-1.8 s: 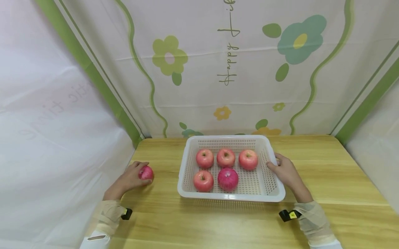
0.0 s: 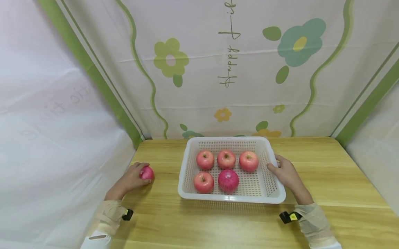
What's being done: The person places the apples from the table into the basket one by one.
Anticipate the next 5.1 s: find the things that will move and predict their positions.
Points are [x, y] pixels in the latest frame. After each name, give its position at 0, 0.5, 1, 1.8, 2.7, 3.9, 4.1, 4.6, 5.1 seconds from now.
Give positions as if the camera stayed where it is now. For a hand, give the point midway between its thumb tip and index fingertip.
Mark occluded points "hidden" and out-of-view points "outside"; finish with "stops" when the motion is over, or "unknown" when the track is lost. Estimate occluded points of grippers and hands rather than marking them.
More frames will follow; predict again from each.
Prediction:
dark pink apple: [147, 174] [146, 172] [147, 170] [149, 169] [151, 166] [159, 162] [161, 161] [163, 159] [166, 159]
left hand: [148, 174] [148, 172] [149, 171] [150, 169] [153, 165] [162, 161] [163, 161] [166, 159] [169, 159]

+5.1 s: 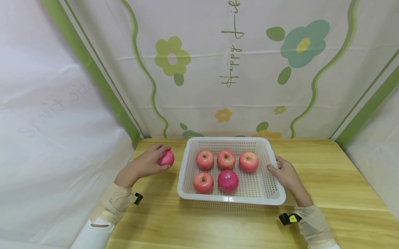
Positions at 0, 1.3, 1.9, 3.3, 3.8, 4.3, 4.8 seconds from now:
dark pink apple: [166, 158] [179, 156] [186, 155] [206, 153] [212, 154] [217, 156] [221, 159]
left hand: [169, 158] [182, 157] [189, 156] [211, 155] [217, 156] [222, 158] [226, 161]

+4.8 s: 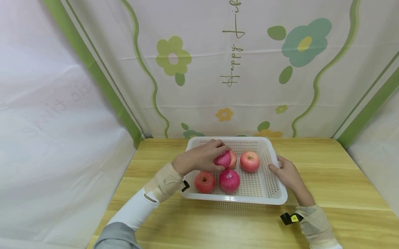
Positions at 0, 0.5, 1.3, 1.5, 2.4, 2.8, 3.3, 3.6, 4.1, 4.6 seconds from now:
dark pink apple: [223, 159] [228, 162] [238, 167] [241, 169] [251, 174] [254, 175] [256, 177] [257, 179] [257, 181] [257, 183]
left hand: [227, 161] [233, 164] [244, 169] [247, 171] [258, 178] [260, 178] [263, 181] [264, 182] [264, 185] [264, 187]

